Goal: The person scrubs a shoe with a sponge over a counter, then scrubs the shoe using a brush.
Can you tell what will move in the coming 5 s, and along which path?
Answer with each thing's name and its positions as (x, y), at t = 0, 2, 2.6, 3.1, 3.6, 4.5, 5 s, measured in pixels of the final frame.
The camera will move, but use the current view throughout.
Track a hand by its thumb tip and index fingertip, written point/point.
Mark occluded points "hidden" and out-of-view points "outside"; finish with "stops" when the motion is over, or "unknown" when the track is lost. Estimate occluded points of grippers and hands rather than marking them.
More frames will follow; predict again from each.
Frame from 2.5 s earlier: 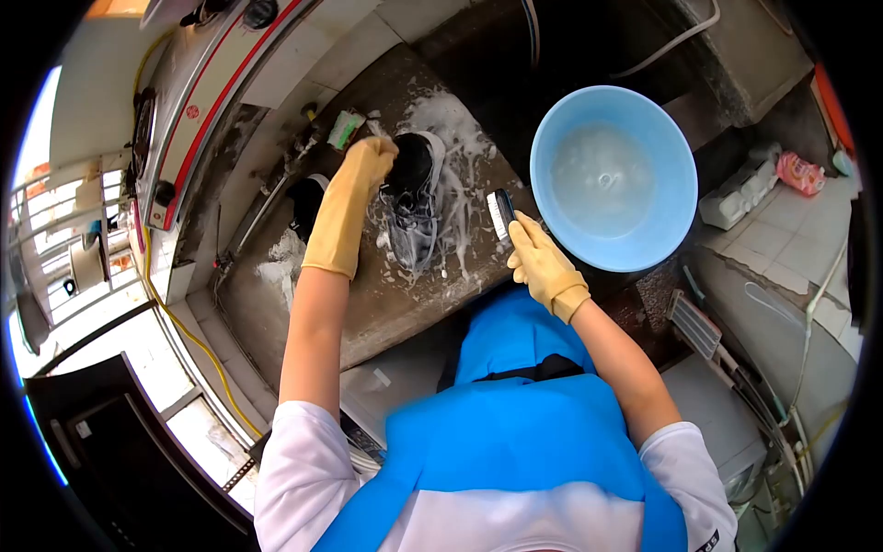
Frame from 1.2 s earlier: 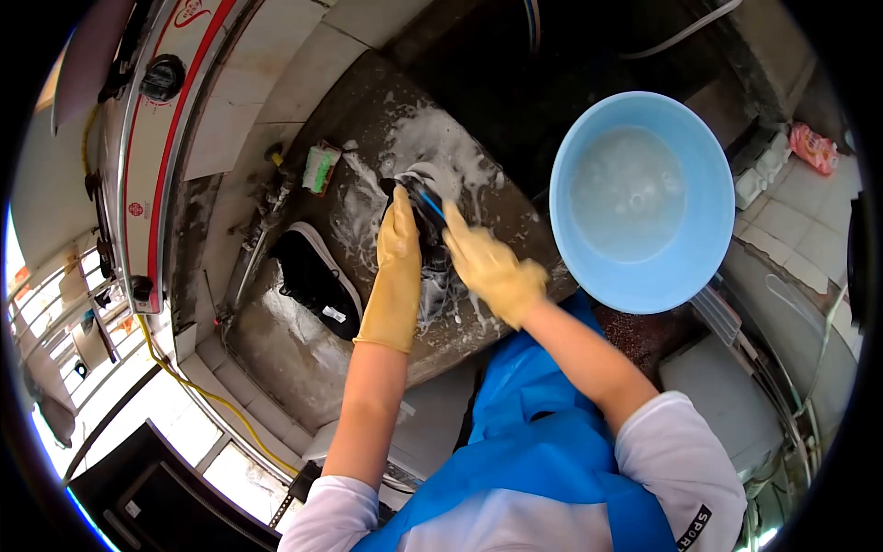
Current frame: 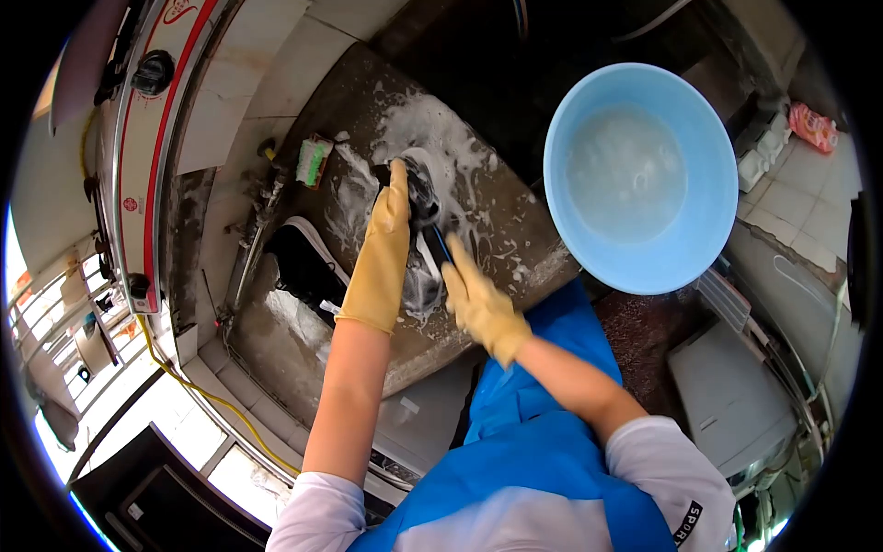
black sneaker with white sole: (306, 270) (306, 270) (306, 270) (306, 270) (333, 273) (418, 217) (413, 211)
blue and black scrub brush: (436, 250) (571, 296) (506, 295) (491, 284) (472, 355) (632, 161) (594, 163)
right hand: (449, 283)/(447, 246) (590, 319)/(566, 312) (522, 309)/(515, 305) (505, 284)/(501, 294) (495, 377)/(485, 357) (628, 176)/(638, 162) (597, 203)/(607, 166)

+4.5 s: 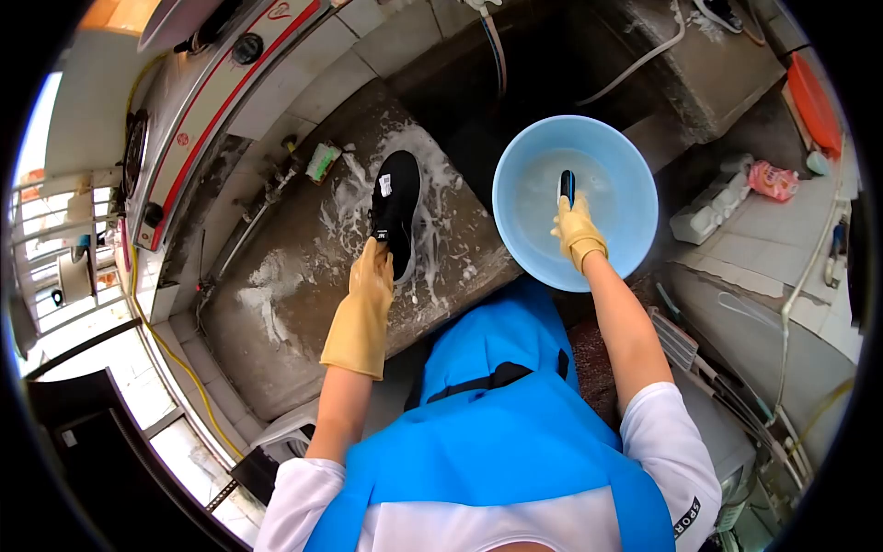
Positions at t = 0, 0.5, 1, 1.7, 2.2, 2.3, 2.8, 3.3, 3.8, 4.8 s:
blue and black scrub brush: (567, 189) (530, 182) (391, 149) (382, 179) (376, 146) (397, 195) (395, 174) (403, 217) (406, 237) (418, 273)
left hand: (388, 253)/(377, 238) (367, 214)/(388, 228) (375, 208)/(401, 228) (410, 250)/(388, 228) (381, 220)/(402, 234) (376, 215)/(399, 235) (379, 224)/(397, 221) (392, 232)/(375, 212) (383, 219)/(384, 221) (379, 217)/(369, 203)
right hand: (561, 198)/(573, 192) (528, 209)/(541, 187) (401, 171)/(402, 151) (399, 187)/(396, 168) (399, 171)/(395, 154) (405, 197)/(408, 180) (407, 194)/(412, 174) (420, 246)/(421, 220) (418, 255)/(416, 224) (428, 290)/(435, 266)

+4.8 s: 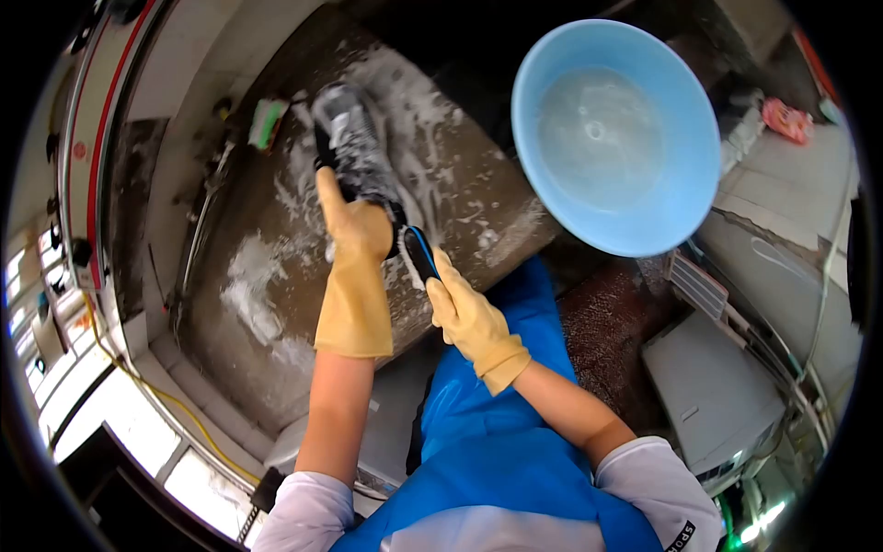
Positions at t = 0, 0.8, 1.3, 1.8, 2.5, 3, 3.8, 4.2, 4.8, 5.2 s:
black sneaker with white sole: (357, 161) (334, 185) (322, 182) (327, 182) (320, 186) (324, 185) (321, 184) (317, 184) (338, 209) (333, 218)
blue and black scrub brush: (417, 255) (472, 199) (369, 253) (381, 205) (351, 172) (370, 224) (373, 224) (381, 186) (394, 162) (388, 195)
left hand: (349, 182)/(333, 164) (351, 231)/(337, 239) (335, 191)/(341, 224) (360, 199)/(344, 222) (334, 241)/(345, 233) (334, 238)/(344, 214) (329, 218)/(345, 217) (359, 185)/(342, 209) (317, 175)/(336, 202) (314, 174)/(339, 191)
right hand: (435, 279)/(440, 241) (498, 240)/(508, 197) (378, 291)/(390, 248) (383, 257)/(395, 221) (361, 236)/(359, 200) (373, 252)/(376, 220) (374, 272)/(381, 238) (390, 262)/(391, 227) (395, 231)/(404, 198) (395, 243)/(399, 206)

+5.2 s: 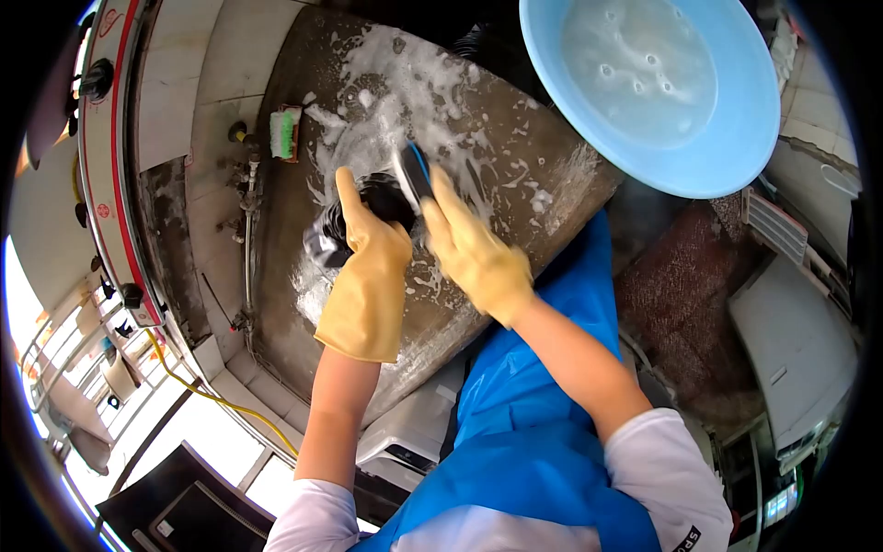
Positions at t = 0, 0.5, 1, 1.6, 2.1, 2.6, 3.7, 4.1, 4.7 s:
black sneaker with white sole: (367, 211) (340, 200) (351, 189) (343, 166) (364, 154) (395, 147) (364, 197) stops
blue and black scrub brush: (413, 174) (366, 169) (383, 212) (367, 145) (414, 228) (602, 31) (413, 200) (405, 188) (340, 167)
left hand: (334, 170)/(369, 182) (327, 154)/(377, 169) (323, 157)/(376, 161) (338, 147)/(392, 173) (403, 208)/(386, 233) (351, 166)/(378, 181) (334, 162)/(344, 194) (352, 187)/(342, 207) (355, 199)/(349, 220)
right hand: (432, 226)/(427, 184) (400, 216)/(398, 167) (405, 235)/(407, 195) (400, 185)/(412, 149) (435, 252)/(433, 207) (621, 48)/(629, 26) (428, 221)/(429, 191) (423, 214)/(416, 181) (356, 182)/(346, 146)

